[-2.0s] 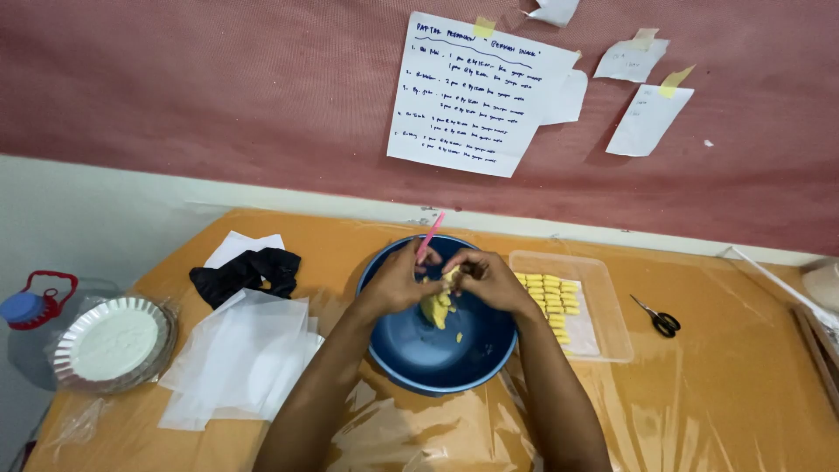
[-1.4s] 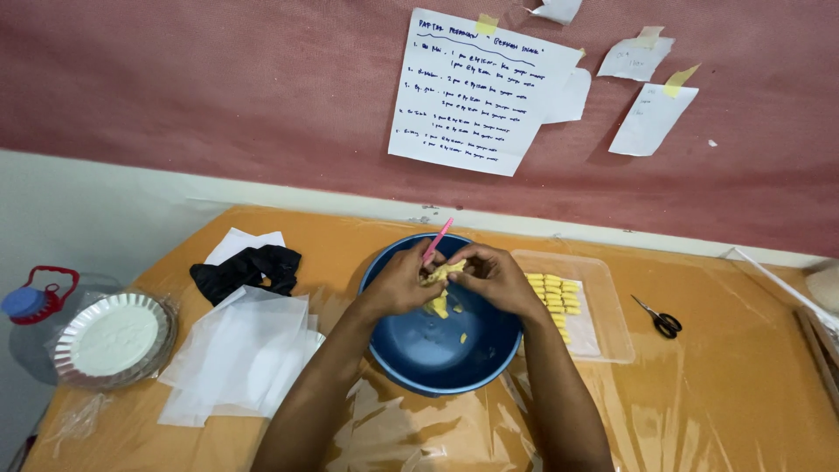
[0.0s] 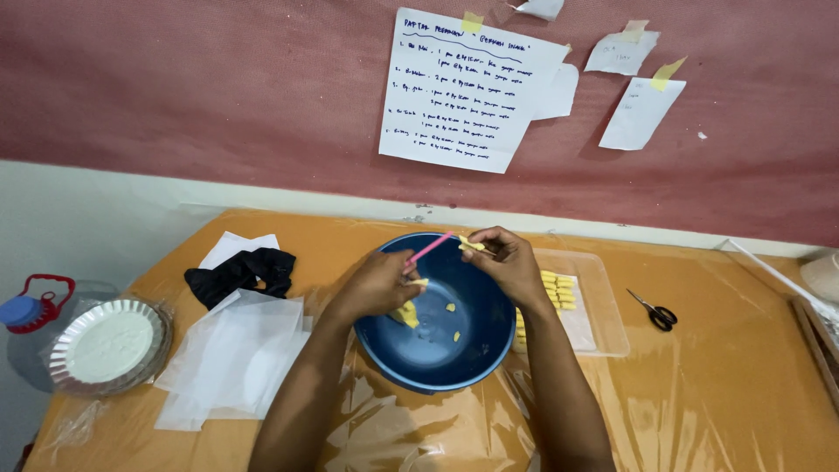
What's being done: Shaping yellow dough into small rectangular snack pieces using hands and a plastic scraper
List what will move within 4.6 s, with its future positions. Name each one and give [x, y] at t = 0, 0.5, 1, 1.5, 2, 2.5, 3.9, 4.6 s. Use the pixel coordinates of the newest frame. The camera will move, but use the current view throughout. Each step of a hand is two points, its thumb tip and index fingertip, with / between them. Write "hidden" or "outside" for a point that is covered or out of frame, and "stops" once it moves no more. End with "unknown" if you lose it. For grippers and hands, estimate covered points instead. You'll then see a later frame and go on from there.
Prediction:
pink ridged plastic scraper: [430, 248] [424, 241] [446, 252] [448, 253] [447, 246] [466, 262] [466, 268] [457, 261]
large yellow dough lump: [406, 309] [414, 276] stops
small yellow dough piece: [472, 245] [482, 236] [456, 261] [445, 259] [441, 254] [457, 271] [454, 280] [451, 272]
left hand: [420, 290]/[411, 281] [424, 266]/[416, 284] [428, 269]/[433, 283] [435, 274]/[435, 280] [432, 268]/[440, 272] [445, 283]/[443, 301] [443, 294]/[445, 309] [434, 287]/[443, 303]
right hand: [463, 255]/[471, 242] [484, 245]/[484, 228] [455, 266]/[453, 254] [449, 263]/[446, 258] [444, 270]/[441, 260] [463, 253]/[458, 292] [456, 269]/[447, 298] [459, 275]/[448, 284]

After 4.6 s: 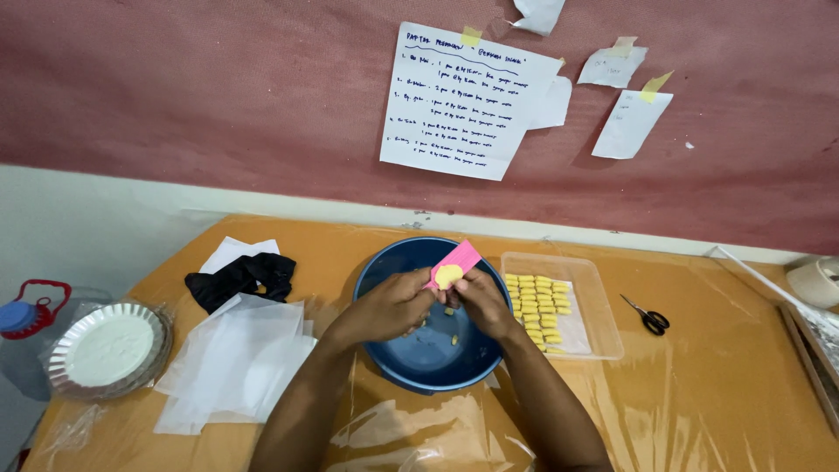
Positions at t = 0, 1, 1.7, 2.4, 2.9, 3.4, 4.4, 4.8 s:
pink ridged plastic scraper: [455, 265] [461, 278] [466, 277] [463, 272] [463, 270] [464, 269] [418, 239] [420, 241]
small yellow dough piece: [448, 275] [450, 289] [460, 287] [459, 280] [460, 278] [461, 278] [422, 244] [423, 245]
left hand: [433, 290]/[441, 306] [440, 296]/[434, 319] [446, 302]/[442, 325] [439, 300]/[436, 321] [440, 299]/[437, 320] [448, 299]/[442, 325] [447, 259]/[411, 230] [443, 253]/[424, 236]
right hand: [456, 279]/[445, 288] [459, 278]/[440, 297] [450, 275]/[443, 310] [448, 282]/[442, 307] [450, 278]/[442, 307] [454, 269]/[454, 295] [431, 279]/[424, 289] [431, 281]/[424, 296]

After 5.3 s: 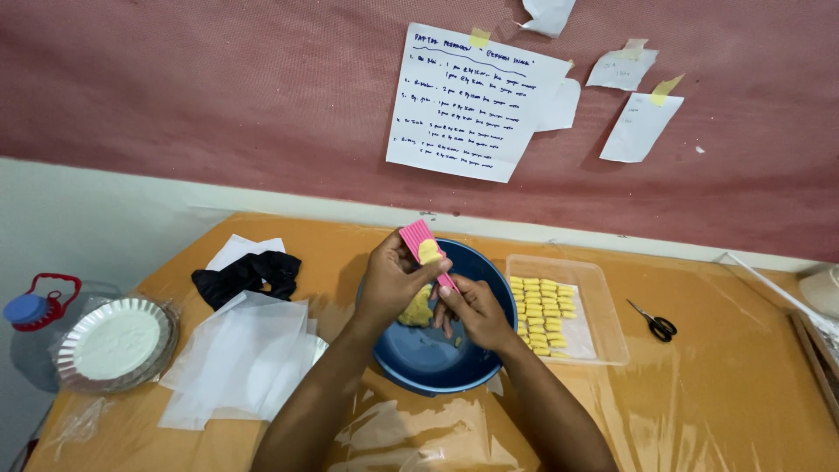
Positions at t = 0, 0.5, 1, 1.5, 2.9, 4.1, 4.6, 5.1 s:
left hand: [451, 266]/[433, 244] [442, 257]/[434, 256] [444, 255]/[445, 260] [447, 258]/[446, 253] [440, 249]/[436, 234] [437, 250]/[426, 235] [433, 250]/[420, 234] [434, 250]/[421, 230]

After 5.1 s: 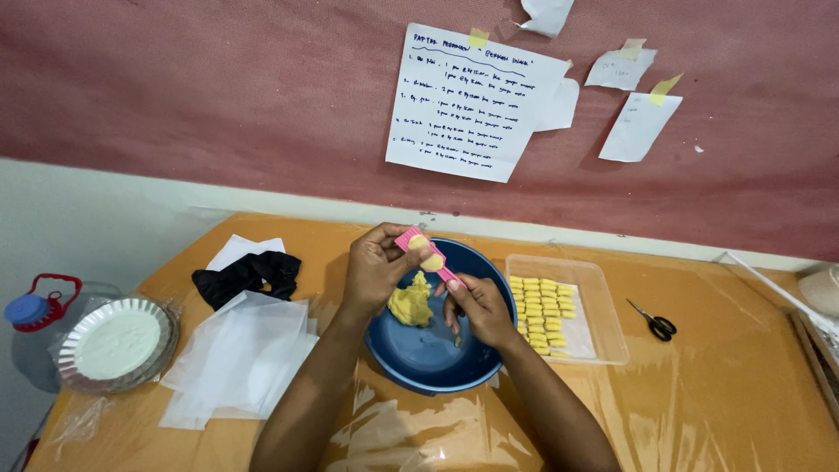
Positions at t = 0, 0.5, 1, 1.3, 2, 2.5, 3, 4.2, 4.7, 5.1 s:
pink ridged plastic scraper: [423, 252] [422, 254] [423, 254] [427, 247] [406, 229] [432, 240] [429, 261] [446, 273] [449, 278] [452, 277]
small yellow dough piece: [426, 253] [425, 258] [423, 254] [428, 247] [404, 222] [435, 239] [430, 261] [447, 275] [450, 278] [454, 278]
left hand: [433, 250]/[420, 230] [420, 238]/[415, 230] [411, 233]/[412, 232] [423, 239]/[421, 232] [425, 246]/[422, 228] [418, 257]/[427, 243] [410, 279]/[422, 264] [423, 288]/[439, 277] [428, 293]/[444, 277] [433, 294]/[447, 276]
right hand: [450, 282]/[438, 303] [449, 282]/[439, 304] [451, 282]/[440, 304] [454, 279]/[440, 298] [441, 305]/[440, 274] [467, 330]/[447, 315] [461, 272]/[461, 261] [468, 258]/[459, 278] [451, 266]/[457, 293] [458, 266]/[460, 289]

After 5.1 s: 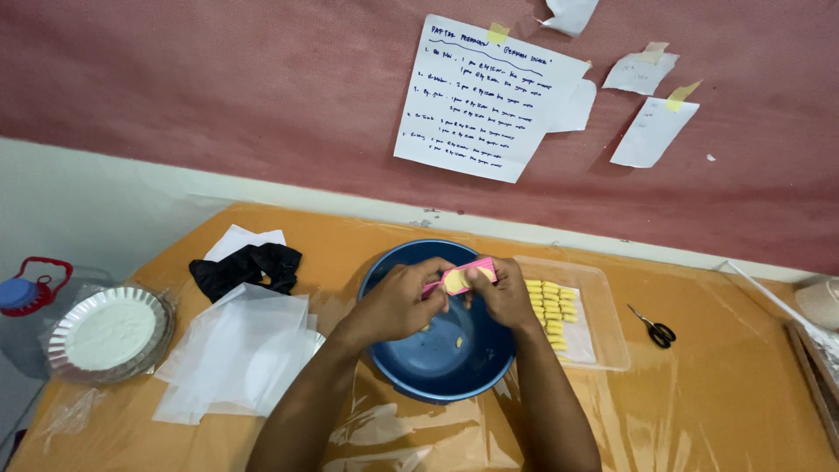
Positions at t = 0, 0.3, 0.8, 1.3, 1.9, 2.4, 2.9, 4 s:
left hand: [443, 296]/[458, 277] [447, 294]/[461, 276] [447, 291]/[464, 274] [446, 297]/[460, 274] [449, 289]/[453, 272] [462, 293]/[465, 272] [454, 285]/[458, 277] [463, 292]/[463, 281]
right hand: [467, 267]/[468, 291] [469, 266]/[473, 299] [476, 270]/[474, 301] [465, 274]/[473, 303] [478, 270]/[456, 302] [476, 264]/[467, 300] [495, 260]/[474, 288] [482, 267]/[467, 301]

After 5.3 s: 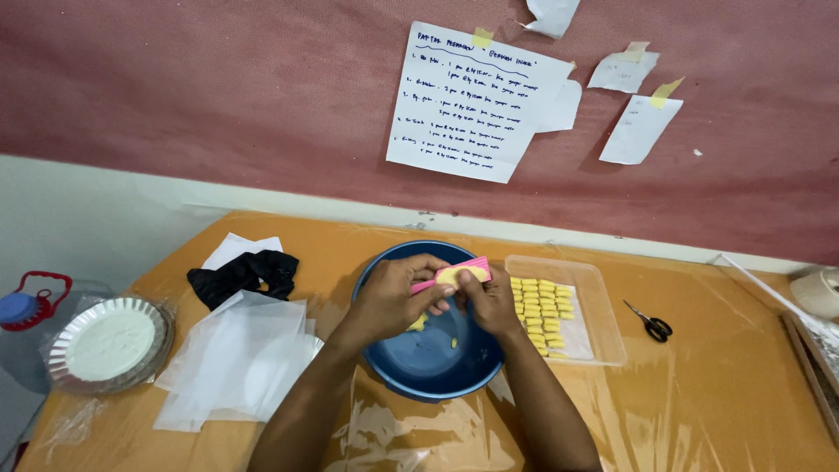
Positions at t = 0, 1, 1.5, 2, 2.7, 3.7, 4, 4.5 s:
pink ridged plastic scraper: [455, 275] [454, 277] [452, 277] [452, 272] [450, 268] [469, 272] stops
small yellow dough piece: [460, 275] [459, 277] [456, 278] [458, 273] [457, 266] [475, 272] [478, 273] [482, 273]
left hand: [450, 291]/[453, 271] [447, 292]/[452, 274] [445, 292]/[452, 273] [443, 289]/[447, 269] [444, 283]/[446, 259] [440, 272]/[443, 289] [443, 273]/[446, 290] [448, 272]/[451, 291]
right hand: [461, 268]/[463, 297] [467, 268]/[460, 288] [483, 262]/[462, 283] [502, 265]/[473, 283] [479, 263]/[463, 281] [485, 262]/[473, 290] [476, 261]/[473, 298] [467, 265]/[473, 300]

